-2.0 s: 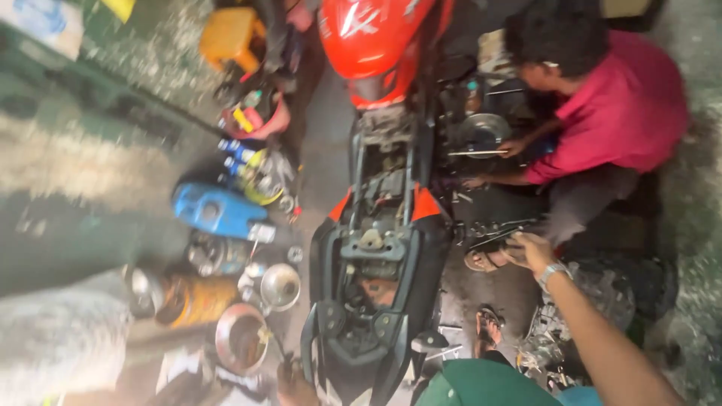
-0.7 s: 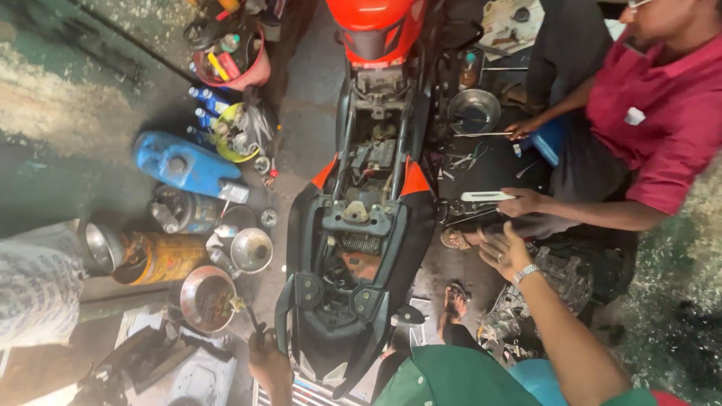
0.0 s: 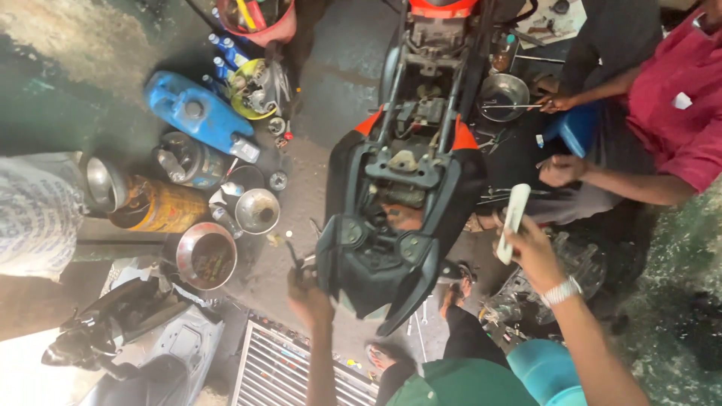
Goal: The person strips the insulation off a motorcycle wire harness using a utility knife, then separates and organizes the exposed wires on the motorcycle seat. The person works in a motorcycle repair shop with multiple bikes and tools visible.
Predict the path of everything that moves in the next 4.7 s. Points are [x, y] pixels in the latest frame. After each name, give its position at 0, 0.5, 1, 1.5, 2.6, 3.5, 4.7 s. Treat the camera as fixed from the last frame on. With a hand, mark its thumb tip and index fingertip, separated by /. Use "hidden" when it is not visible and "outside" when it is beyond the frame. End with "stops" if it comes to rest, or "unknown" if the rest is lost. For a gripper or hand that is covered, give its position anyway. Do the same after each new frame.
black wire harness with connectors: [302, 264] [263, 353] outside outside outside hidden outside
white utility knife: [513, 222] [371, 331] outside outside hidden hidden outside
left hand: [308, 274]/[302, 263] [252, 363]/[252, 348] outside outside outside outside outside
right hand: [506, 231]/[503, 215] [350, 339]/[349, 319] outside outside outside outside outside

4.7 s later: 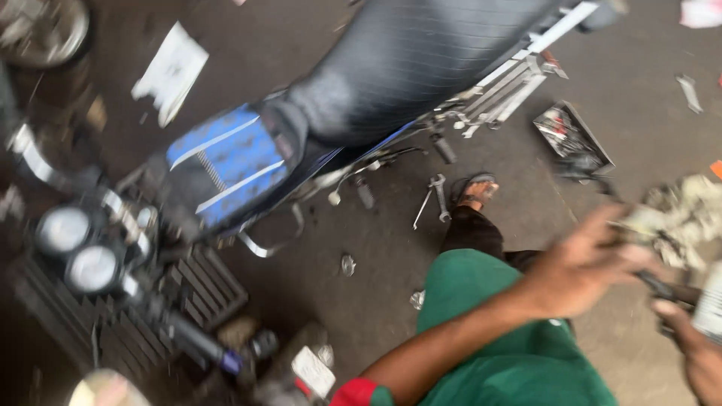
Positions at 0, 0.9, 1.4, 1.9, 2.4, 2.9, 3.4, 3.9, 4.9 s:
black wire harness with connectors: [652, 280] [621, 160] outside outside outside outside outside outside outside
white utility knife: [710, 304] [699, 141] outside [516, 1] outside outside outside outside outside
left hand: [636, 255]/[634, 224] [594, 151]/[581, 139] [592, 41]/[548, 38] [448, 74]/[445, 58] outside [523, 58]/[524, 50] [503, 18]/[497, 15] outside outside
right hand: [642, 294]/[654, 283] [665, 174]/[663, 143] outside [514, 14]/outside outside outside [515, 14]/outside outside outside

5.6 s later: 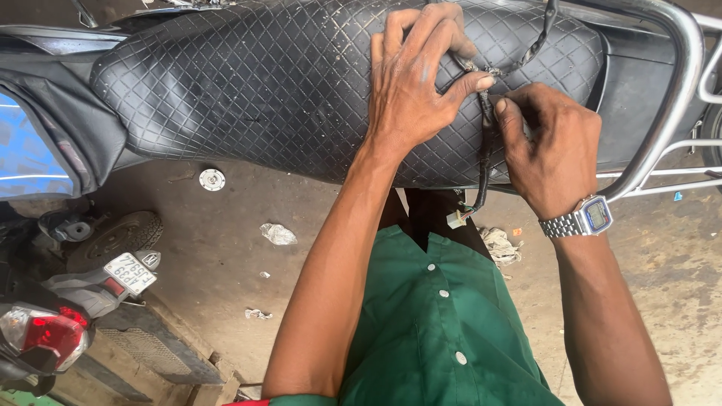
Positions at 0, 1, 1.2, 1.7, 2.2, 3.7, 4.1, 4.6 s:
black wire harness with connectors: [485, 90] [484, 91] [483, 95] [481, 100] [467, 113] [425, 50] [429, 49] [429, 45]
white utility knife: hidden [515, 165] [508, 174] [495, 194] [440, 217] [466, 99] [473, 110] [461, 101]
left hand: [500, 89]/[463, 62] [494, 84]/[462, 57] [495, 85]/[460, 54] [490, 84]/[454, 40] [477, 78]/[445, 30] [407, 118]/[407, 121] [424, 126]/[419, 118] [423, 122]/[421, 111]
right hand: [502, 102]/[508, 103] [498, 140]/[506, 146] [494, 149]/[502, 153] [482, 168]/[490, 171] [445, 199]/[449, 198] [427, 100]/[424, 102] [437, 112]/[435, 107] [434, 115]/[441, 101]

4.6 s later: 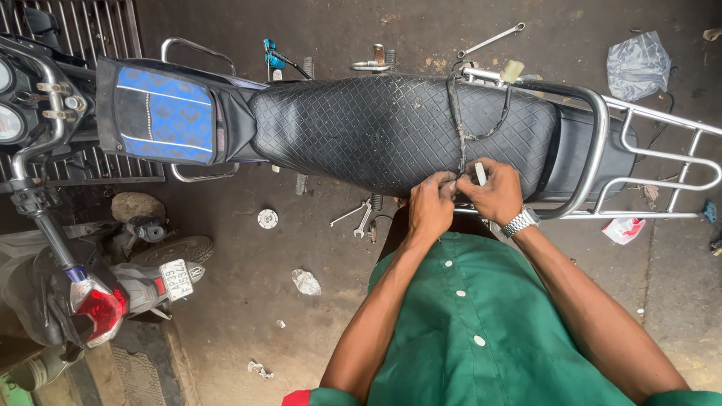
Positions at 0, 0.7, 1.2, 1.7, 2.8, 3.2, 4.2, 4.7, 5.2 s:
black wire harness with connectors: [461, 135] [469, 134] [492, 106] [492, 108] [488, 104] [480, 107] [468, 127] stops
white utility knife: [481, 174] [506, 198] [522, 160] [522, 168] [545, 152] [502, 148] [486, 194] [473, 193] [467, 193]
left hand: [452, 182]/[452, 176] [465, 184]/[468, 174] [502, 148]/[492, 122] [506, 163]/[506, 119] [502, 158]/[490, 128] [479, 170]/[474, 150] [455, 192]/[458, 178] stops
right hand: [460, 180]/[467, 173] [492, 175]/[488, 161] [518, 157]/[524, 137] [517, 164]/[526, 153] [517, 160]/[532, 153] [482, 157]/[496, 162] [465, 181]/[465, 184] [478, 194]/[475, 185] [473, 194]/[475, 195]

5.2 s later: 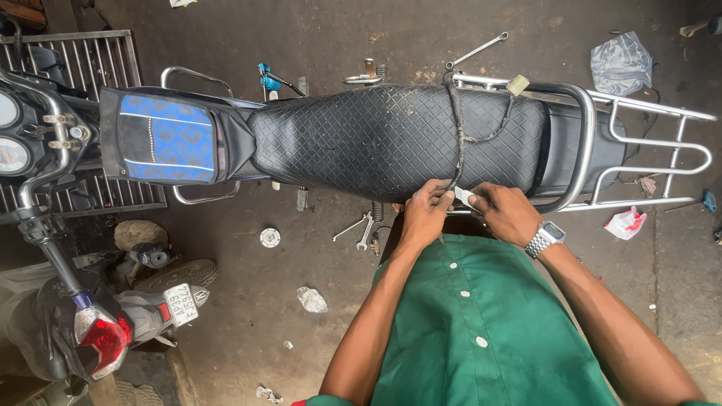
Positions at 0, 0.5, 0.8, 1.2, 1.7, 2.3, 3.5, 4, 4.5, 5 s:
white utility knife: [466, 197] [469, 198] [468, 198] [471, 193] [507, 161] [493, 201] [475, 197] [475, 181] [473, 177] [478, 171]
left hand: [451, 194]/[451, 184] [459, 192]/[459, 182] [461, 190]/[459, 179] [461, 188]/[461, 177] [447, 194]/[446, 184] [451, 194]/[452, 185] [454, 194]/[450, 183] [457, 192]/[459, 180] [452, 185]/[453, 172] [449, 175]/[449, 178]
right hand: [472, 198]/[473, 198] [470, 198]/[476, 202] [470, 195]/[477, 195] [467, 196]/[467, 203] [504, 156]/[506, 158] [470, 202]/[472, 188] [464, 201]/[469, 189] [467, 186]/[475, 172] [463, 181]/[471, 169] [457, 175]/[464, 171]

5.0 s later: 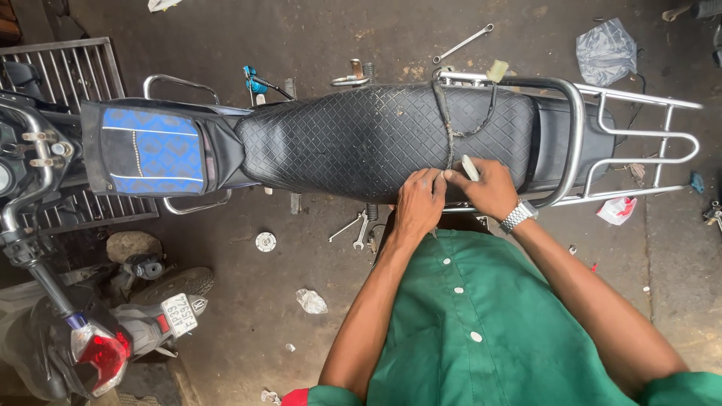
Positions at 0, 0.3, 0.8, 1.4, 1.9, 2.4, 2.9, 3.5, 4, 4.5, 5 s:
black wire harness with connectors: [450, 133] [449, 131] [448, 129] [442, 130] [444, 130] [445, 131] [443, 128] [431, 142] stops
white utility knife: [469, 169] [473, 164] [471, 165] [462, 165] [461, 177] [462, 171] [462, 163] [468, 131] [453, 179] [482, 102] [452, 184]
left hand: [441, 175]/[441, 177] [443, 171]/[446, 177] [445, 172]/[441, 162] [433, 165]/[434, 167] [435, 164]/[435, 167] [436, 165]/[436, 168] [444, 166]/[436, 166] [421, 179]/[419, 177] [423, 178]/[421, 177] [428, 187]/[423, 185] [420, 177]/[420, 179]
right hand: [449, 174]/[455, 170] [457, 170]/[457, 172] [456, 170]/[464, 167] [446, 177]/[456, 162] [454, 186]/[464, 170] [456, 179]/[461, 163] [457, 172]/[461, 156] [471, 148]/[477, 127] [443, 182]/[449, 169] [473, 120]/[482, 107] [444, 194]/[455, 177]

